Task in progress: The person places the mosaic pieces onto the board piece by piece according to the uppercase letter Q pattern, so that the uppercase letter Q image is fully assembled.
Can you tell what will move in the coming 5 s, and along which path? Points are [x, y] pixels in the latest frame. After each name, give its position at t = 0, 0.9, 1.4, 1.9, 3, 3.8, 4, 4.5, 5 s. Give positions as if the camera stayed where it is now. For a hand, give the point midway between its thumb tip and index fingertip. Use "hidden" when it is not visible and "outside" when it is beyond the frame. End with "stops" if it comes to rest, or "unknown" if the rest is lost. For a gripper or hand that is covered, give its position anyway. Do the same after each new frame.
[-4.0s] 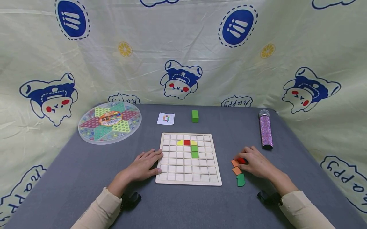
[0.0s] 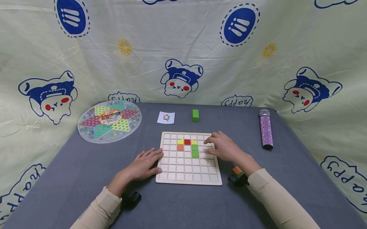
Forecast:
orange square tile: [237, 170] [237, 170] [237, 170] [238, 169] [224, 162] [190, 152] [186, 152] [181, 152] [180, 153]
right hand: [211, 147] [237, 165] [241, 168] [245, 170] [231, 164] [198, 152] [194, 152] [190, 153] [189, 153]

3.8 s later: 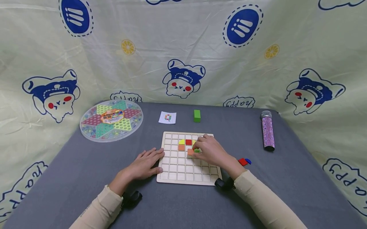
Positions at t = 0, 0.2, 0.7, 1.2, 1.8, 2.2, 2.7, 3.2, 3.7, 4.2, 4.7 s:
orange square tile: [191, 152] [187, 152] [182, 153] stops
right hand: [199, 153] [195, 152] [191, 153] [191, 154] [193, 152] [209, 152] [230, 159] [244, 168] [247, 178] [248, 182] [248, 181]

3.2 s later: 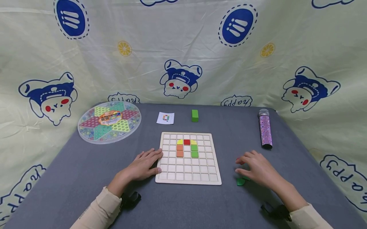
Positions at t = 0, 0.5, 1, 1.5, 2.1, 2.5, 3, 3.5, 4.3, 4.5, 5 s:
green quarter-circle tile: [240, 182] [240, 182] [240, 182] [240, 181] [225, 173] [207, 165] [187, 161] [180, 160] stops
right hand: [242, 167] [245, 177] [246, 180] [245, 180] [232, 173] [214, 166] [196, 162] [189, 160] [188, 161] [189, 160] [206, 158]

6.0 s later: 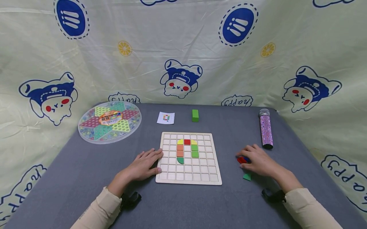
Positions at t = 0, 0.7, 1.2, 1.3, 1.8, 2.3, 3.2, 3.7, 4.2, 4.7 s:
red square tile: [242, 160] [241, 161] [238, 161] [236, 162] [220, 163] [201, 162] [188, 160] stops
right hand: [243, 160] [247, 159] [244, 160] [242, 161] [227, 164] [208, 163] [196, 161] [195, 160] [203, 159] [228, 161]

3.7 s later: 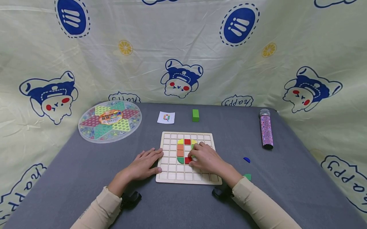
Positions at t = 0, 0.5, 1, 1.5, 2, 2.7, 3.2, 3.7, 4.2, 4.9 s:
green quarter-circle tile: [248, 177] [248, 177] [248, 177] [248, 177] [248, 177] [245, 179] [238, 181] [237, 180] [222, 173] [199, 161]
right hand: [196, 160] [203, 159] [228, 161] [247, 169] [253, 169] [251, 172] [243, 177] [240, 179] [227, 172] [205, 160]

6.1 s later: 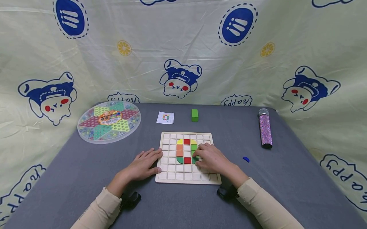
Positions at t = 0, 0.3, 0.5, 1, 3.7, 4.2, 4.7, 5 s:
blue semicircle tile: [246, 159] [246, 159] [246, 159] hidden [243, 155] [226, 155] [207, 164] [199, 167]
right hand: [201, 159] [202, 159] [209, 157] [233, 158] [248, 155] [232, 156] [213, 163] [205, 166]

